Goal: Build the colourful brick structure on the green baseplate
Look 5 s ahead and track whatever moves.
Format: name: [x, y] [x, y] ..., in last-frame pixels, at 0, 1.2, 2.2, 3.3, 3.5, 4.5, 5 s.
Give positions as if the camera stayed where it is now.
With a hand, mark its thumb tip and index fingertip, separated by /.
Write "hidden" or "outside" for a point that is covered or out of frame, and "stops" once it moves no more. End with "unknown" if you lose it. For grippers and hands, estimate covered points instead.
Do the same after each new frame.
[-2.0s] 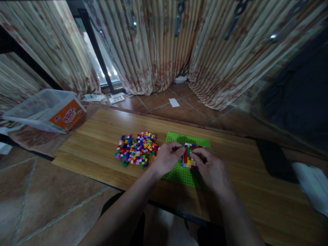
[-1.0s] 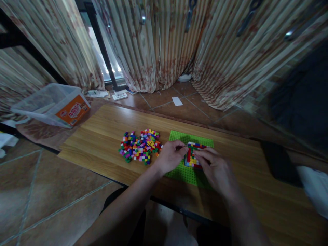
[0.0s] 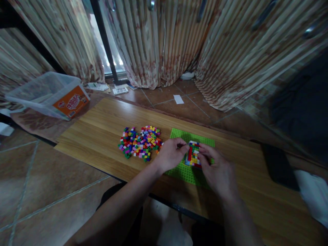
left hand: [188, 147]/[189, 152] [187, 147]/[189, 152] [192, 145]/[195, 146] [187, 150]/[191, 153] [187, 150]/[191, 153] [151, 120]/[152, 121] [153, 125]/[154, 125]
right hand: [199, 153]/[197, 145] [199, 148]/[198, 142] [204, 149]/[201, 148] [196, 154]/[195, 155] [196, 154]/[194, 155] [145, 163]/[146, 159] [148, 160]/[145, 159]

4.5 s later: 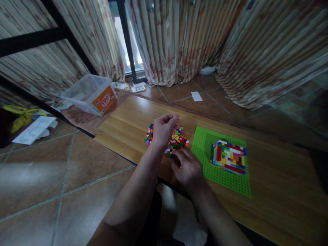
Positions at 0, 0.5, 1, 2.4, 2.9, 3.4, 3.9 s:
left hand: [179, 116]/[179, 118] [181, 121]/[181, 122] [180, 121]/[181, 121] [191, 126]/[191, 126] [198, 128]/[199, 131] [196, 128]/[198, 131] [193, 129]/[195, 130]
right hand: [170, 158]/[170, 154] [173, 155]/[169, 154] [175, 151]/[170, 143] [243, 151]/[237, 149] [228, 153]/[226, 154] [225, 150]/[227, 155] [239, 147]/[237, 155]

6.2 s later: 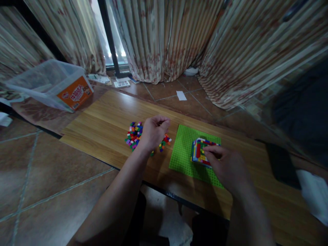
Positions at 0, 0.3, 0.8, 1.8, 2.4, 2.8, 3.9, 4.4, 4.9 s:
small orange brick: hidden hidden hidden hidden hidden hidden [168, 144] [173, 143] [208, 147]
right hand: [206, 151]/[202, 151] [205, 152]/[201, 152] [203, 152]/[200, 155] [208, 150]/[209, 152] [203, 150]/[206, 153] [202, 150]/[206, 153] [170, 146]/[169, 145] [174, 145]/[172, 146] [210, 151]/[207, 149]

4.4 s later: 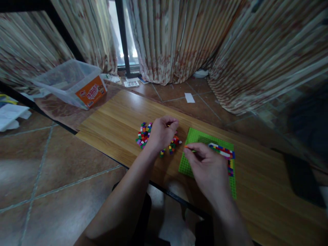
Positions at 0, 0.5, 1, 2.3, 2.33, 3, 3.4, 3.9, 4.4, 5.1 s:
small orange brick: [186, 146] [222, 153] hidden hidden hidden hidden hidden hidden hidden hidden
right hand: [187, 149]/[185, 149] [224, 157]/[221, 155] [219, 159]/[214, 160] [224, 158]/[224, 158] [224, 157]/[225, 158] [218, 158]/[218, 161] [214, 153]/[212, 154] [171, 154]/[170, 150] [186, 151]/[180, 147] [228, 154]/[223, 153]

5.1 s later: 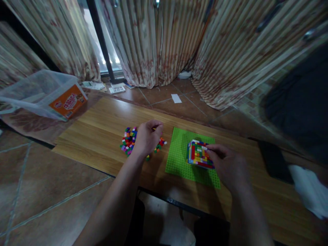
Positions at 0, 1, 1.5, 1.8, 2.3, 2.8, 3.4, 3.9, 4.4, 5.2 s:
small white brick: [166, 143] [166, 143] [166, 143] [166, 143] [166, 143] [177, 144] [195, 146] [201, 145] [206, 150] [203, 149]
left hand: [162, 127]/[164, 130] [162, 127]/[164, 129] [163, 127]/[165, 129] [162, 127]/[164, 130] [163, 140]/[167, 139] [168, 139]/[171, 142] [199, 146]/[195, 145] [203, 147]/[200, 147] [194, 145]/[195, 147] [193, 147]/[194, 149]
right hand: [208, 149]/[205, 149] [205, 148]/[203, 150] [207, 148]/[204, 149] [206, 148]/[204, 149] [205, 148]/[204, 148] [216, 145]/[213, 147] [197, 149]/[193, 148] [206, 147]/[199, 147] [209, 149]/[205, 152] [204, 147]/[205, 146]

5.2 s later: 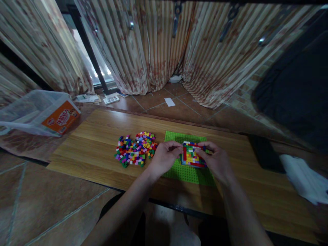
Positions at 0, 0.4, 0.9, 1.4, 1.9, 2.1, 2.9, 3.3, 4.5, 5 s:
pile of colourful bricks: [136, 149] [136, 149] [136, 149] [141, 148] [148, 145] [148, 146] [151, 146] [145, 146] stops
small pink brick: hidden hidden hidden hidden hidden hidden hidden [166, 151] [174, 147] [179, 147]
small light pink brick: hidden hidden hidden hidden hidden hidden [155, 158] [165, 147] [205, 148] [198, 150]
left hand: [184, 149]/[185, 151] [160, 135]/[161, 135] [114, 141]/[114, 137] [131, 145]/[129, 139] [132, 148]/[137, 141] [124, 142]/[123, 137] [139, 137]/[142, 135] [164, 150]/[169, 152] [179, 147]/[176, 146] [185, 149]/[181, 147]
right hand: [195, 148]/[197, 147] [207, 144]/[207, 144] [147, 170]/[143, 168] [145, 164]/[142, 165] [157, 157]/[153, 153] [154, 160]/[153, 155] [156, 159]/[156, 157] [167, 154]/[165, 148] [209, 148]/[204, 149] [200, 150]/[198, 150]

